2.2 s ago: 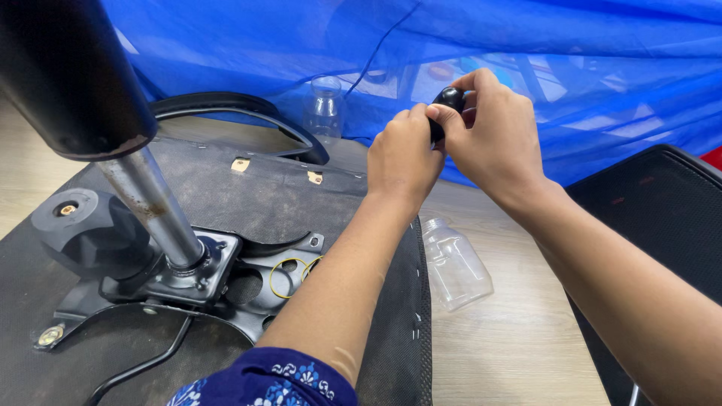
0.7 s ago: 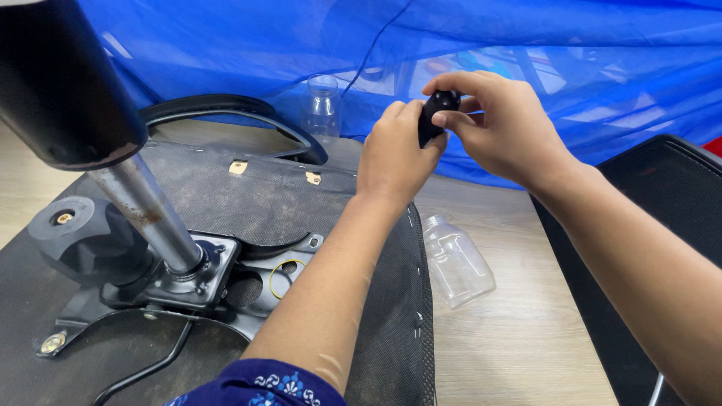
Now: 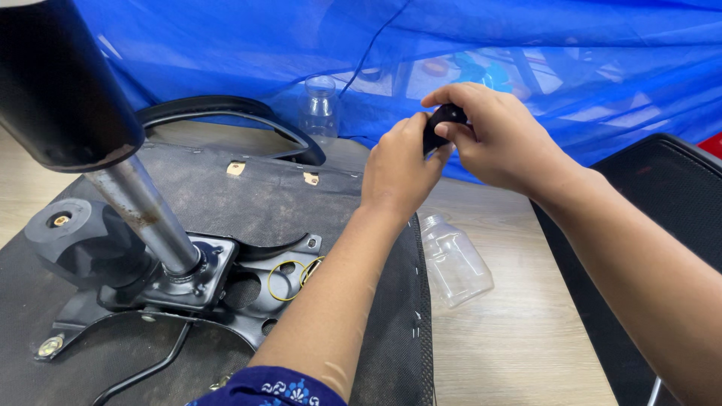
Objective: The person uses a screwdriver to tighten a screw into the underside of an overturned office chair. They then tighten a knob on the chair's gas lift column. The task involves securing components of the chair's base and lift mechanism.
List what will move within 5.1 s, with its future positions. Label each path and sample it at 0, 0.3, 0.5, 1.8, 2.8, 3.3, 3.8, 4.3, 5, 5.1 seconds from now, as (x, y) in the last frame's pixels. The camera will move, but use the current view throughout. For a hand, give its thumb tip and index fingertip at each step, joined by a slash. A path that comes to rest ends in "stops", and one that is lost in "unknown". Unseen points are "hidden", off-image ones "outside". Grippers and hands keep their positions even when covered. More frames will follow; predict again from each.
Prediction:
left hand: (447, 147)/(430, 132) (447, 148)/(433, 121) (444, 148)/(430, 122) (437, 142)/(421, 134) (436, 148)/(421, 138) (431, 143)/(420, 133) (433, 146)/(416, 141) stops
right hand: (438, 129)/(428, 104) (431, 113)/(439, 97) (436, 120)/(447, 104) (435, 125)/(438, 94) (435, 125)/(424, 96) (425, 116)/(443, 104) (432, 127)/(426, 91) (416, 117)/(451, 106) (422, 117)/(435, 100) (418, 116)/(438, 100)

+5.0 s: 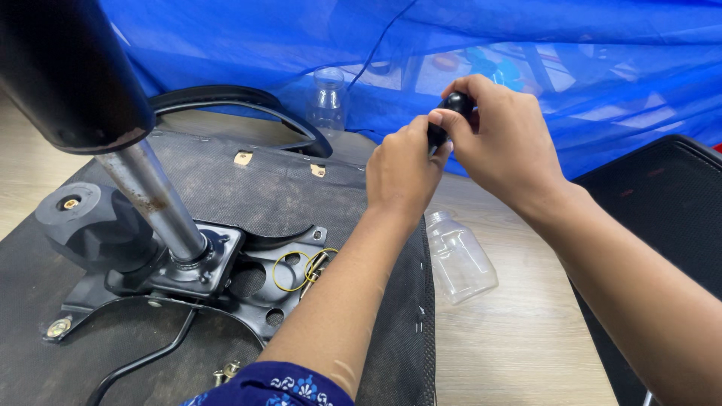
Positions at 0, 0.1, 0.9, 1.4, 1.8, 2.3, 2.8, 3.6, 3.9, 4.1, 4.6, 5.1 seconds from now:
black-handled screwdriver: (444, 121) (444, 120) (444, 122) (438, 125) (440, 126) (443, 122) (447, 129) (454, 135) (450, 133) (445, 139) (446, 148) (441, 150)
left hand: (448, 145)/(431, 128) (448, 146)/(428, 133) (445, 146)/(428, 133) (439, 146)/(423, 138) (442, 148)/(426, 137) (435, 150)/(430, 132) (444, 152)/(434, 135) (451, 155)/(440, 136) (447, 155)/(435, 143) (445, 158)/(433, 146) (445, 166)/(435, 142) (446, 157)/(433, 147)
right hand: (437, 112)/(450, 94) (432, 110)/(453, 95) (438, 115)/(450, 104) (438, 128)/(429, 95) (440, 125)/(438, 102) (426, 120)/(453, 97) (443, 123)/(444, 104) (449, 119)/(455, 111) (443, 134)/(449, 100) (459, 142)/(448, 120) (453, 142)/(435, 116) (445, 130)/(440, 119)

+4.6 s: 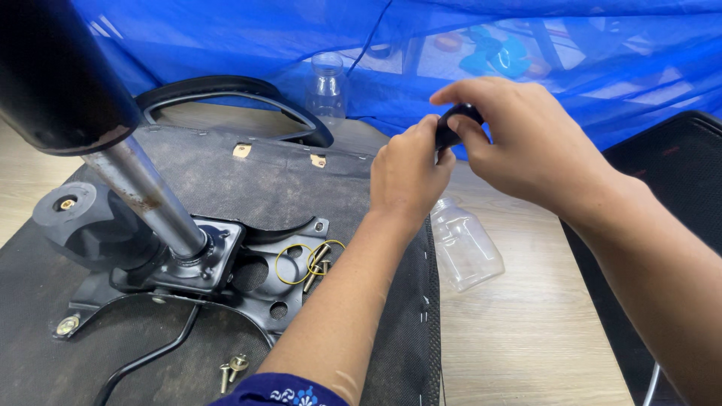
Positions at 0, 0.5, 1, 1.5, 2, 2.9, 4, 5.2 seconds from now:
black-handled screwdriver: (448, 129) (444, 132) (445, 120) (440, 127) (446, 124) (446, 122) (447, 119) (444, 113)
right hand: (455, 121)/(436, 94) (446, 109)/(441, 99) (427, 121)/(453, 104) (444, 128)/(431, 112) (451, 124)/(436, 101) (452, 123)/(440, 99) (440, 105)/(452, 103) (431, 113)/(463, 88)

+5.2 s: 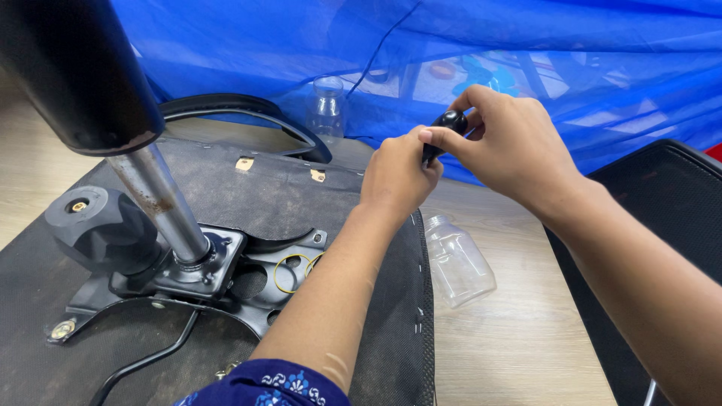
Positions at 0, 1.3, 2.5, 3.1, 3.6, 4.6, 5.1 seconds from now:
left hand: (435, 161)/(434, 135) (435, 158)/(418, 145) (435, 159)/(424, 137) (432, 156)/(415, 150) stops
right hand: (428, 135)/(458, 113) (433, 131)/(440, 114) (425, 132)/(444, 109) (430, 144)/(434, 117) (421, 138)/(449, 121) (421, 141)/(428, 109) (429, 136)/(422, 107)

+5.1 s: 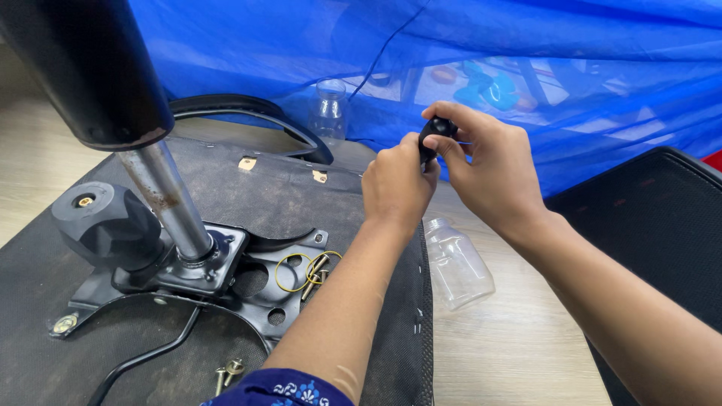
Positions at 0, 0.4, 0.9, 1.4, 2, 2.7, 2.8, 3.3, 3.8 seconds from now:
right hand: (433, 138)/(427, 110) (428, 141)/(427, 112) (429, 151)/(429, 124) (435, 156)/(413, 124) (437, 153)/(419, 106) (423, 139)/(441, 117) (421, 141)/(440, 120) (427, 159)/(433, 127) (427, 159)/(425, 125)

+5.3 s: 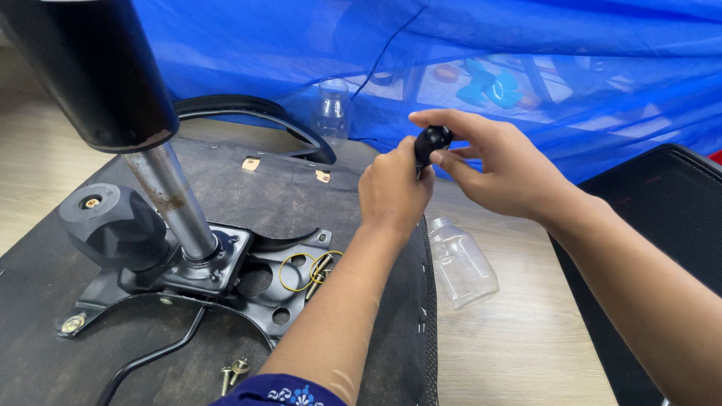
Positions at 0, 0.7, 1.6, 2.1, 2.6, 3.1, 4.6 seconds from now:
black-handled screwdriver: (426, 147) (426, 149) (429, 151) (427, 153) (427, 162) (437, 156) (428, 163)
right hand: (436, 158)/(413, 121) (425, 166)/(409, 126) (438, 161)/(419, 135) (425, 169)/(423, 139) (429, 172)/(413, 150) (432, 170)/(424, 142) (425, 180)/(409, 151)

